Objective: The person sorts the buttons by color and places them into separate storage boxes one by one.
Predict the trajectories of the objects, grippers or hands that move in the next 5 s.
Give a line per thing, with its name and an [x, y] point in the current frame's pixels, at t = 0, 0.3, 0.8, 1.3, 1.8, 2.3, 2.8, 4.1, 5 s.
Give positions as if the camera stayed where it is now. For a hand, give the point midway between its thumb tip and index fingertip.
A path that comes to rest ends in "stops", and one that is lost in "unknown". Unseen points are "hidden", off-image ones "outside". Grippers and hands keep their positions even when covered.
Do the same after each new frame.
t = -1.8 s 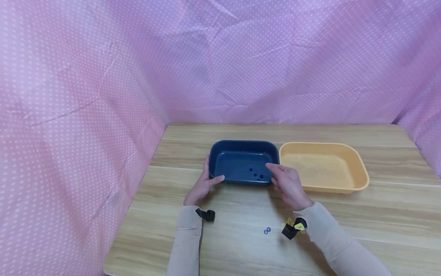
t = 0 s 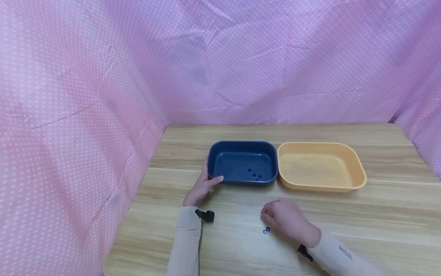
right hand: [261, 218] [266, 227] [267, 229] [264, 233] [265, 234] [265, 230] [270, 227] [264, 229] [265, 226]

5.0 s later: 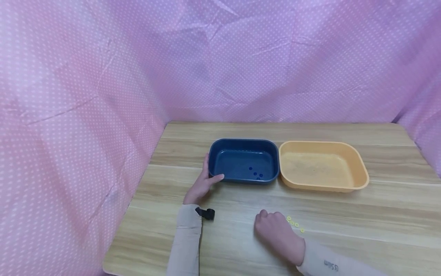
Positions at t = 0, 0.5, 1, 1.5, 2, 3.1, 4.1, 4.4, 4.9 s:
small blue button: hidden [262, 201] [268, 170] [268, 163] [266, 175] stops
right hand: [266, 226] [266, 208] [269, 173] [271, 167] [271, 163] [272, 221] [272, 226] [275, 225] [273, 230]

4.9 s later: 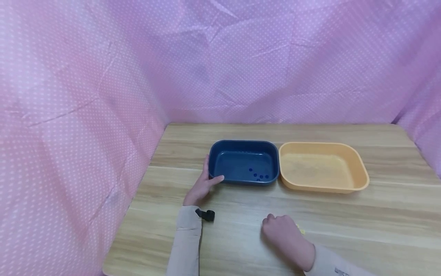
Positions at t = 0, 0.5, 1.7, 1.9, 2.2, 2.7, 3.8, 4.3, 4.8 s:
small blue button: hidden hidden [271, 167] [271, 167] [270, 165] [264, 179] stops
right hand: [273, 231] [273, 230] [271, 171] [271, 170] [272, 169] [271, 166] [285, 223] [290, 223] [292, 223]

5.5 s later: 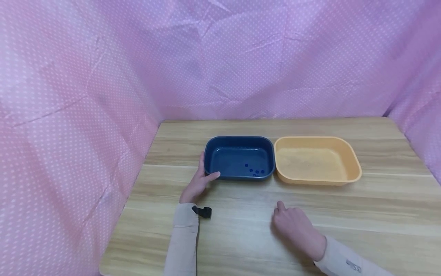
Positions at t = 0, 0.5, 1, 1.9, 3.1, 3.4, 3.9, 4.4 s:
small yellow button: hidden hidden [294, 178] [308, 159] [303, 175] stops
right hand: [285, 218] [287, 217] [295, 183] [311, 165] [318, 162] [321, 162] [307, 171] [287, 215]

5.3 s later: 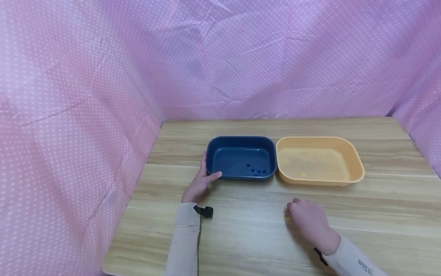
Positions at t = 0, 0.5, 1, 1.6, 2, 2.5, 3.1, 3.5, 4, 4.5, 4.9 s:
small yellow button: hidden hidden hidden [313, 164] [323, 159] [318, 168] [312, 177] stops
small yellow button: [287, 219] [287, 219] [287, 219] [287, 219] [287, 219] [287, 219] hidden hidden hidden hidden [299, 184]
right hand: [292, 218] [295, 217] [296, 215] [314, 169] [328, 167] [302, 183] [291, 221] [292, 218] [294, 222] [289, 214] [301, 186]

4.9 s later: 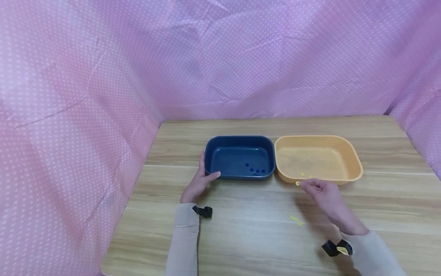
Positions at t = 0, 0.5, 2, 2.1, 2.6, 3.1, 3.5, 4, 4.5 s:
small yellow button: [298, 183] [312, 167] [330, 161] [331, 162] [313, 176] stops
right hand: [300, 186] [315, 175] [335, 169] [335, 168] [336, 166] [300, 198] [295, 221] [301, 219] [302, 223]

